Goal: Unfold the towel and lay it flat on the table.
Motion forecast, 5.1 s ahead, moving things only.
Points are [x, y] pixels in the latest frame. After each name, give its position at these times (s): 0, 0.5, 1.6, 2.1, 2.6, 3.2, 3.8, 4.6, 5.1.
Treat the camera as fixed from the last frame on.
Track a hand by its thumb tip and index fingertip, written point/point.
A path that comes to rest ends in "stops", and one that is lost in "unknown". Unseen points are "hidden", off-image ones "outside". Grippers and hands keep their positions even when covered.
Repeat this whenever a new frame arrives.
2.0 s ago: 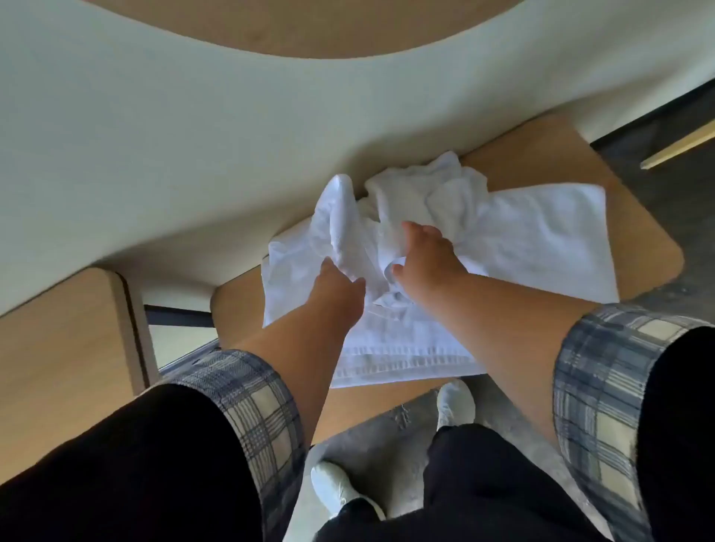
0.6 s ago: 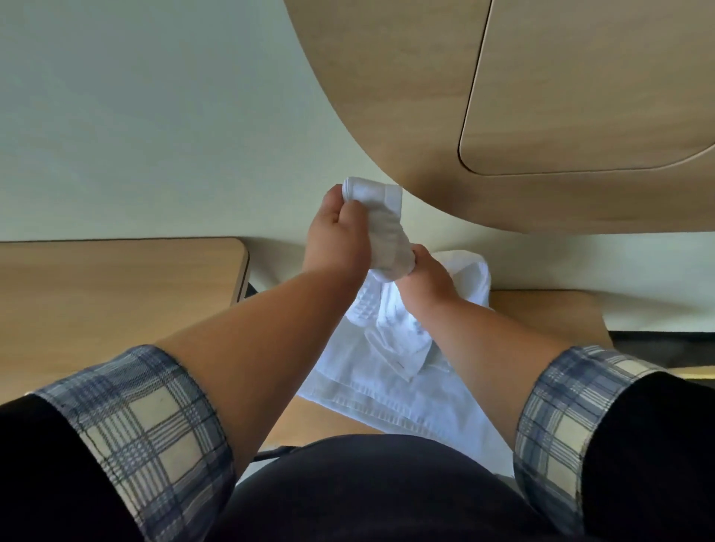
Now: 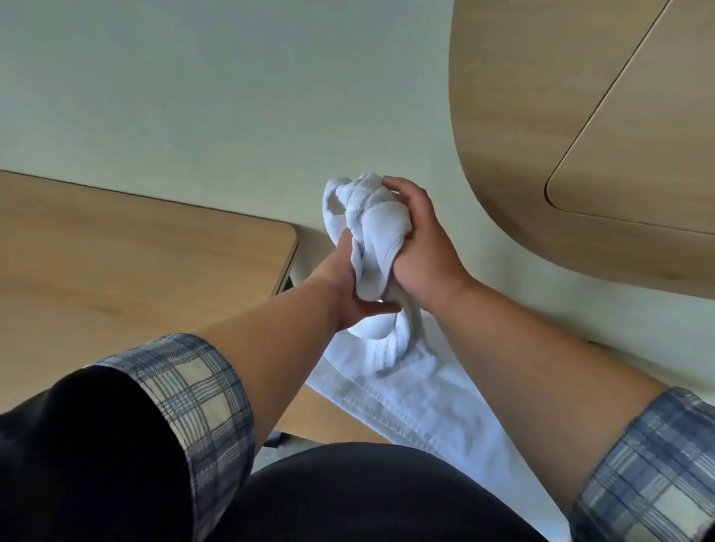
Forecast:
white waffle-pattern hotel towel: [378, 251] outside outside outside outside outside outside outside outside
left hand: [399, 226]/[378, 238] outside outside outside outside outside outside outside outside/[14, 311]
right hand: [369, 225]/[366, 197] outside outside outside outside outside [32, 278]/[37, 276] [37, 301]/[50, 298] [77, 278]/[80, 267]

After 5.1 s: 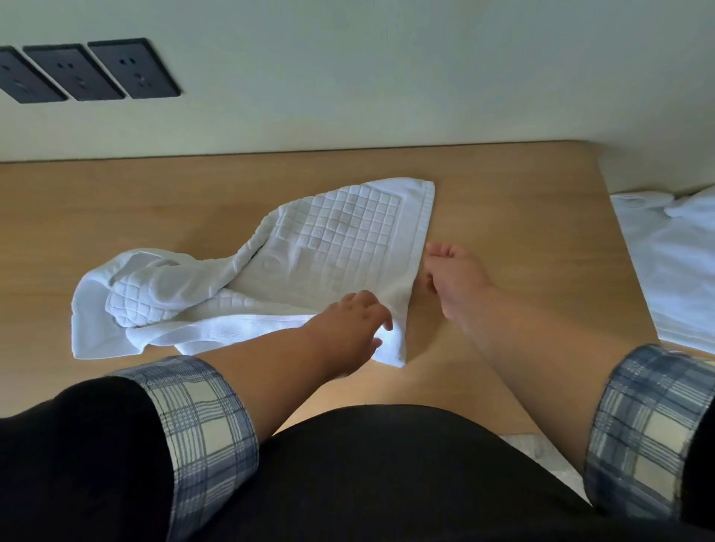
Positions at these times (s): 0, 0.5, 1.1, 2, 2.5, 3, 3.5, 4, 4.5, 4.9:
white waffle-pattern hotel towel: [274, 268] [276, 280] [278, 290] [227, 294] [174, 312] [160, 280] [133, 292] [154, 283] [105, 284] [156, 274]
left hand: [380, 338]/[388, 322] [369, 396]/[369, 390] [383, 380]/[388, 368] [101, 265]/[119, 266] [52, 284]/[75, 274] [80, 314]/[102, 295] [38, 285]/[72, 277] [28, 275]/[54, 263] outside outside/[9, 198]
right hand: [427, 265]/[423, 251] [389, 307]/[391, 297] [371, 313]/[370, 307] [190, 283]/[205, 248] [162, 312]/[163, 314] [102, 247]/[95, 233] [66, 299]/[39, 267] [120, 252]/[117, 234] [103, 191]/[94, 179] [84, 181]/[96, 148]

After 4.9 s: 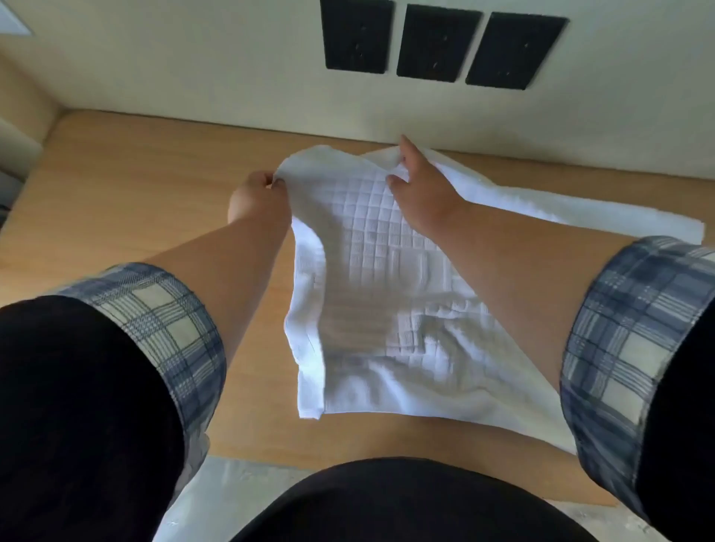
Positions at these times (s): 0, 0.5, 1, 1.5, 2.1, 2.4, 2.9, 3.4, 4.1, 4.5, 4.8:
white waffle-pattern hotel towel: [458, 296] [486, 290] [465, 293] [470, 296] [453, 289] [476, 301] [473, 290] stops
left hand: [277, 180]/[281, 177] [349, 364]/[369, 329] [284, 373]/[279, 344] [360, 233]/[365, 212] [343, 282]/[344, 245] [356, 387]/[356, 339] [453, 224]/[454, 215] [448, 212]/[439, 161] [505, 198]/[496, 193] [504, 223]/[503, 214] [524, 214]/[507, 215]
right hand: [393, 174]/[404, 136] [369, 329]/[365, 301] [360, 351]/[367, 300] [352, 326]/[361, 276] [350, 337]/[358, 278] [372, 332]/[378, 275] [515, 226]/[517, 207] [514, 230]/[530, 198] [605, 211]/[605, 208] [590, 227]/[594, 210] [588, 261]/[603, 229]

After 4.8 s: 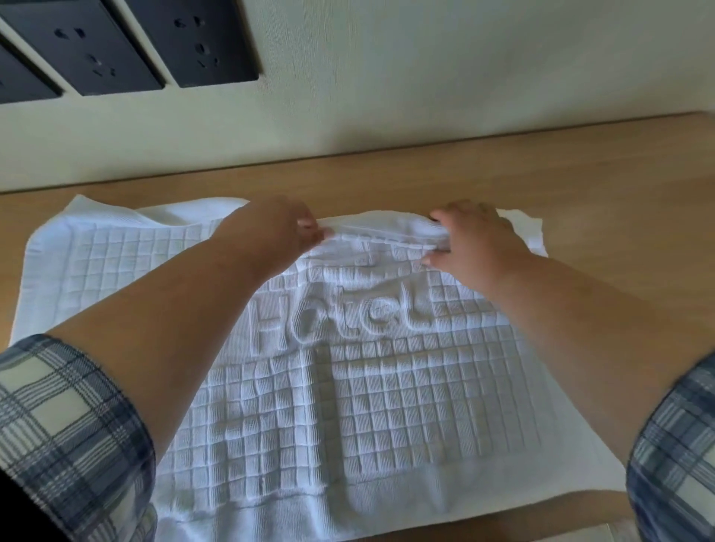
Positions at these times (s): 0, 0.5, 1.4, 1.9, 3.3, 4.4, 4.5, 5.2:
white waffle-pattern hotel towel: [304, 330] [303, 325] [305, 329] [327, 337] [332, 347] [307, 368] [296, 364] [283, 365]
left hand: [327, 227]/[314, 231] [295, 188]/[303, 178] [422, 346]/[408, 290] [300, 293]/[292, 255] [479, 481]/[478, 421] [191, 525]/[143, 479] [174, 501]/[139, 448] [157, 288]/[135, 240]
right hand: [425, 258]/[435, 215] [443, 244]/[451, 232] [454, 255]/[476, 217] [338, 298]/[349, 255] [546, 416]/[558, 363] [257, 480]/[267, 437] [217, 464]/[230, 429] [199, 395]/[227, 339]

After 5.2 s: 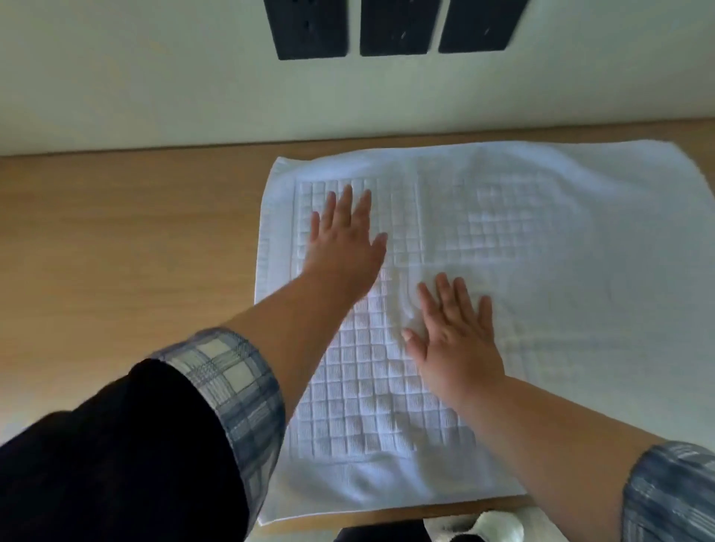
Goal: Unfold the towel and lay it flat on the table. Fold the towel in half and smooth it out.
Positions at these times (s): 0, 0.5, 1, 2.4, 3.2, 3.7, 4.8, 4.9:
white waffle-pattern hotel towel: [497, 302] [487, 299] [465, 299] [572, 295] [582, 304] [578, 302] [547, 338] [525, 330]
left hand: [379, 229]/[360, 188] [359, 197]/[321, 157] [493, 332]/[473, 279] outside outside outside [658, 412]/[663, 346] [621, 414]/[643, 346]
right hand: [410, 325]/[425, 282] [409, 328]/[423, 283] [536, 306]/[545, 270] [680, 182]/[680, 146] [708, 223]/[696, 199] [700, 218]/[700, 192] [625, 167]/[619, 115] [580, 173]/[586, 113]

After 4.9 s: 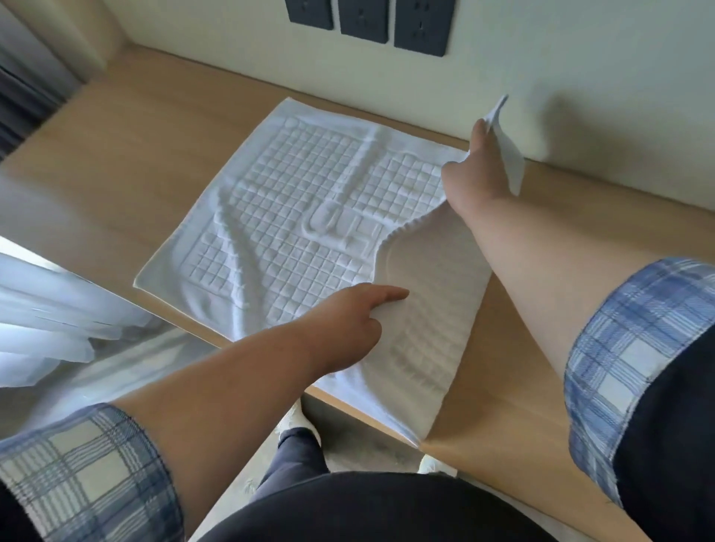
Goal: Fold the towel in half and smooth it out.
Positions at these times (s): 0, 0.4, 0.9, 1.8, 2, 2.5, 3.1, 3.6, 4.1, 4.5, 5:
white waffle-pattern hotel towel: [346, 246] [283, 225] [263, 212] [294, 221] [308, 222] [323, 264] [318, 262] [312, 258] [308, 261] [318, 262] [319, 258]
left hand: [363, 319]/[412, 286] [243, 252]/[287, 220] [164, 226]/[190, 192] [245, 262]/[250, 230] [257, 251]/[247, 218] [258, 241]/[270, 215] [233, 174]/[232, 171] [212, 172]/[230, 158] [324, 212]/[329, 203] [390, 196]/[389, 186] [393, 177]/[387, 169]
right hand: [457, 162]/[485, 121] [358, 112]/[387, 70] [270, 97]/[290, 63] [302, 166]/[306, 146] [330, 177]/[349, 155] [353, 263]/[401, 245] [291, 234]/[306, 218] [256, 195]/[269, 170] [390, 229]/[410, 214] [467, 224]/[469, 226] [470, 209]/[479, 211]

